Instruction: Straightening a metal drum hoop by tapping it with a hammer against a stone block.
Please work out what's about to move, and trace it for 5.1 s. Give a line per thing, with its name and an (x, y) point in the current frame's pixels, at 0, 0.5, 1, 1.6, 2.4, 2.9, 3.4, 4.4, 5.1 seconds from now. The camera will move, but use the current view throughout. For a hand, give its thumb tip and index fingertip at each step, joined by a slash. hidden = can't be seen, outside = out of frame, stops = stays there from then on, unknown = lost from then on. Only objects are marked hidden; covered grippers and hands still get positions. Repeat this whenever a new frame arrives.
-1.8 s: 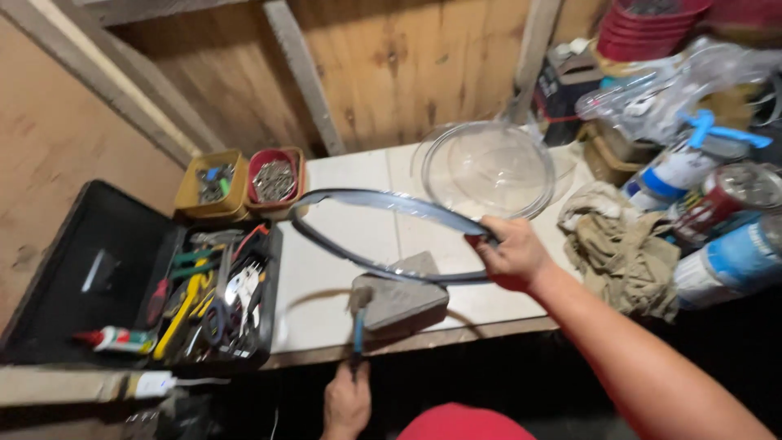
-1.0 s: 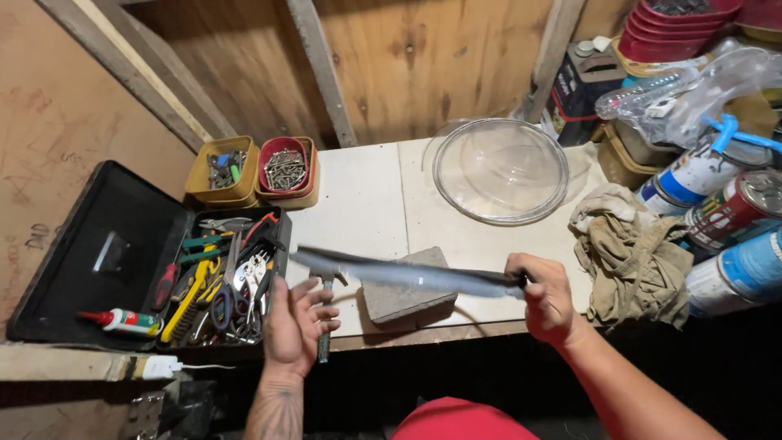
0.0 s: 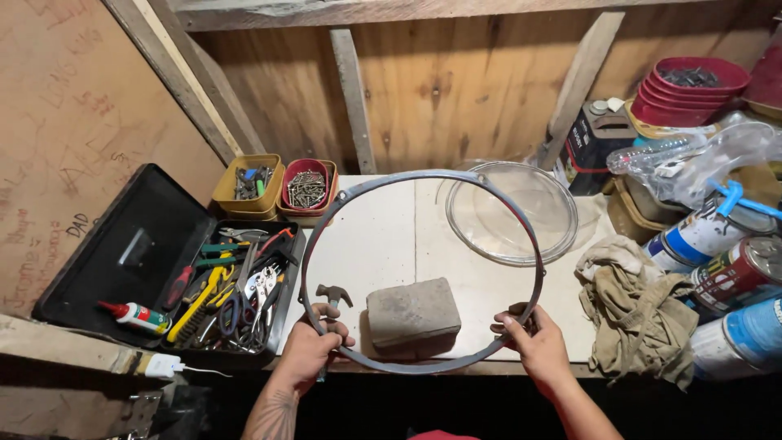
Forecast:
metal drum hoop: (423, 271) (426, 275) (432, 298) (420, 290) (405, 304) (422, 256) (424, 239) (426, 240) (428, 248)
claw hammer with blue and black handle: (330, 315) (330, 315) (330, 315) (330, 315) (330, 321) (330, 323) (329, 317) (322, 308) (397, 328)
left hand: (339, 340)/(337, 315) (340, 335)/(338, 315) (345, 332)/(345, 324) (338, 336)/(336, 327) (384, 335)/(397, 316) (335, 353)/(323, 337) (327, 347)/(324, 341) (349, 327)/(346, 318) (382, 360)/(380, 348)
right hand: (506, 317)/(508, 314) (504, 322)/(507, 318) (506, 323)/(513, 320) (506, 322)/(507, 309) (461, 351)/(455, 339) (475, 247)/(477, 251) (443, 202)/(467, 202) (448, 195)/(471, 212) (465, 218)/(489, 235)

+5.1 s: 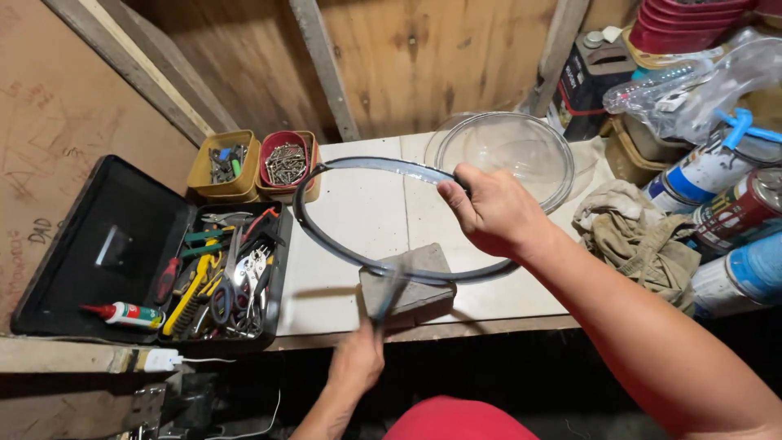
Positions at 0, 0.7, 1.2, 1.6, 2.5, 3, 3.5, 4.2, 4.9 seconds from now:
metal drum hoop: (407, 219) (427, 211) (428, 212) (429, 211) (406, 208) (406, 205) (407, 206) (416, 212) (408, 229)
claw hammer with blue and black handle: (389, 299) (396, 306) (402, 277) (347, 270) (325, 261) (353, 316) (373, 321) (401, 283) (328, 287)
left hand: (377, 333)/(374, 320) (392, 332)/(381, 336) (398, 312)/(387, 301) (353, 312)/(345, 304) (342, 303)/(329, 285) (354, 349)/(347, 344) (371, 346)/(362, 349) (391, 323)/(385, 302) (332, 310)/(319, 301)
right hand: (443, 183)/(472, 198) (479, 182)/(500, 201) (490, 181)/(510, 202) (489, 185)/(512, 205) (440, 173)/(469, 194) (439, 169)/(464, 191) (430, 171)/(459, 194) (467, 187)/(489, 211) (479, 218)/(501, 228)

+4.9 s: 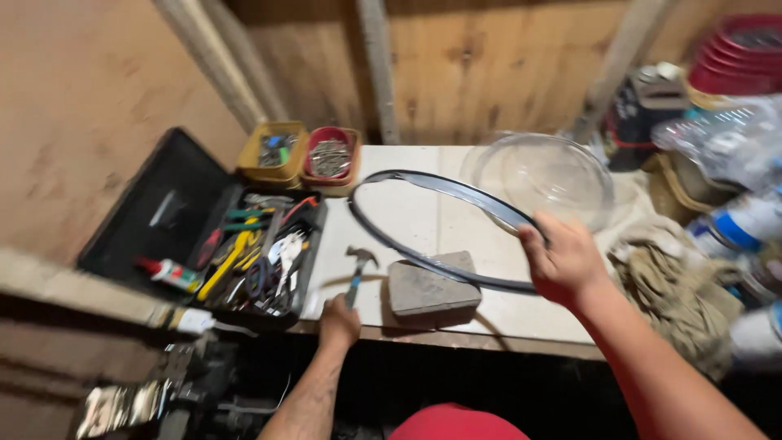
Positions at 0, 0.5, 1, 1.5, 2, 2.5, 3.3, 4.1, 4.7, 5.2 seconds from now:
metal drum hoop: (450, 232) (445, 292) (450, 315) (468, 327) (449, 305) (424, 243) (435, 228) (458, 224) (462, 261) (462, 253)
left hand: (355, 305)/(344, 295) (321, 263)/(351, 272) (329, 300)/(342, 319) (358, 320)/(365, 327) (343, 312)/(346, 308) (335, 300)/(329, 282) (327, 292)/(330, 257) (346, 286)/(349, 252) (335, 263)/(341, 276) (350, 265)/(353, 273)
right hand: (523, 230)/(541, 244) (522, 315)/(521, 300) (540, 323)/(527, 324) (573, 272)/(560, 275) (549, 300)/(537, 288) (536, 284)/(546, 234) (543, 276)/(557, 228) (551, 278)/(572, 238) (578, 288)/(583, 224) (527, 225)/(529, 212)

